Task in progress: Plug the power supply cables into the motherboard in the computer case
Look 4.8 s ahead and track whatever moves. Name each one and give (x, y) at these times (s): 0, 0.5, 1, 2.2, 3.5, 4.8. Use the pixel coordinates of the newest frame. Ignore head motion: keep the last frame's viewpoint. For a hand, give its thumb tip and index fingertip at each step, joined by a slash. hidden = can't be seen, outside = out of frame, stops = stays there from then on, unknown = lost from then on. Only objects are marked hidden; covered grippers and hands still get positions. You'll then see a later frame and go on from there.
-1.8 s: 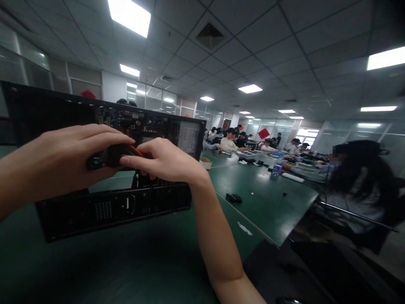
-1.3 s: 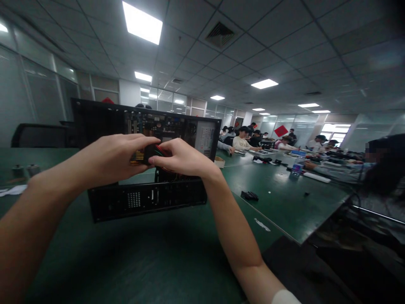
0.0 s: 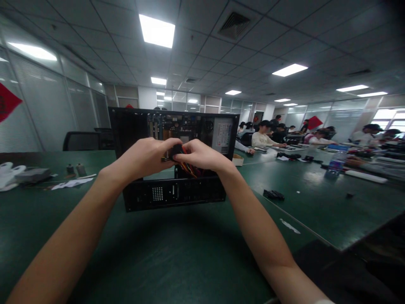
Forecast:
power supply cable bundle: (180, 158) (180, 157) (177, 157) (177, 151) (183, 167) (183, 168)
left hand: (174, 161)/(181, 144) (173, 163)/(184, 145) (171, 163)/(182, 145) (170, 152)/(178, 137) (178, 163)/(180, 162) (179, 164)/(179, 165)
right hand: (174, 158)/(183, 163) (173, 160)/(180, 164) (170, 158)/(178, 164) (175, 149)/(176, 156) (192, 165)/(192, 164) (190, 170)/(191, 168)

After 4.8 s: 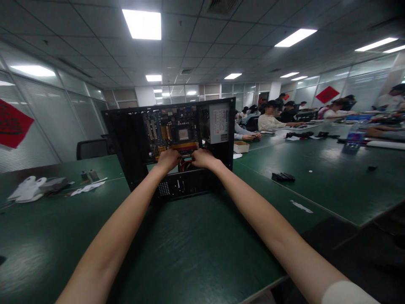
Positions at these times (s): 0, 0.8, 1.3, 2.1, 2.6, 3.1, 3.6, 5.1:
right hand: (193, 163)/(194, 161) (193, 163)/(193, 161) (192, 163)/(194, 162) (192, 164)/(193, 162) (192, 162)/(193, 161) (187, 156)/(185, 156) (189, 155)/(186, 155) (192, 155)/(188, 156)

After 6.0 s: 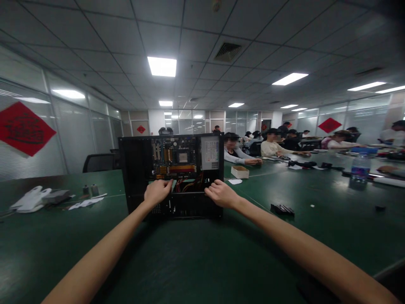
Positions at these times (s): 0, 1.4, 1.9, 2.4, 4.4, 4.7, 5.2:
black computer case: (173, 176) (155, 184) (157, 186) (156, 186) (165, 178) stops
left hand: (173, 179)/(170, 190) (154, 185)/(150, 191) unknown
right hand: (206, 192)/(209, 193) (128, 234)/(137, 225) (129, 236)/(137, 225) (129, 236)/(138, 223) (266, 136)/(254, 139) (173, 192)/(177, 184) unknown

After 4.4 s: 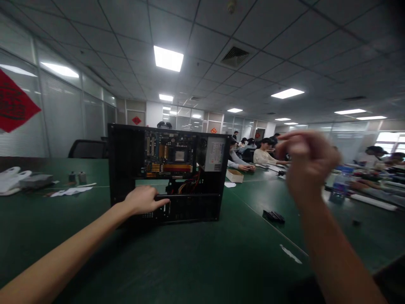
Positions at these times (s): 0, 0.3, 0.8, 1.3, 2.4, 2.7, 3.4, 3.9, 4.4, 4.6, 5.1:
power supply cable bundle: (182, 185) (176, 184) (183, 187) (178, 184) (175, 183) (174, 182) (175, 183) (178, 182) (178, 185) stops
left hand: (170, 200)/(154, 205) (166, 201)/(158, 205) (172, 193)/(173, 189) (177, 173)/(177, 171) (167, 187)/(174, 179) (171, 178)/(177, 173) (171, 178)/(177, 174) (176, 176)/(180, 175) (173, 181)/(175, 182) stops
right hand: (284, 143)/(270, 144) (173, 189)/(176, 181) unknown

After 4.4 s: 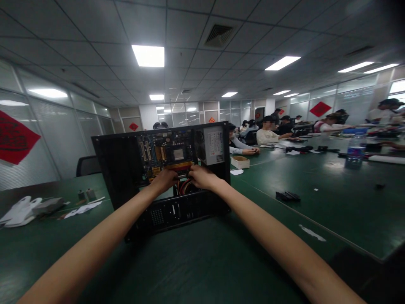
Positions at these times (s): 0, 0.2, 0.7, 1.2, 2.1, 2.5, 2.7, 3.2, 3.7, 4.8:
right hand: (192, 179)/(191, 179) (192, 181)/(192, 180) (192, 182)/(191, 181) (191, 182)/(190, 181) (187, 176)/(184, 176) (187, 176)/(184, 175) (188, 176)/(184, 175) (188, 176)/(184, 175) (186, 176)/(185, 175) (191, 177)/(188, 176)

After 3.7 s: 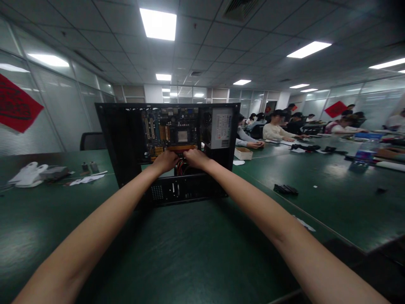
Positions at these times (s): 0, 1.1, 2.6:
left hand: (179, 160)/(177, 162) (177, 160)/(177, 163) (167, 160)/(165, 165)
right hand: (187, 159)/(186, 158) (192, 161)/(189, 160) (203, 175)/(207, 174)

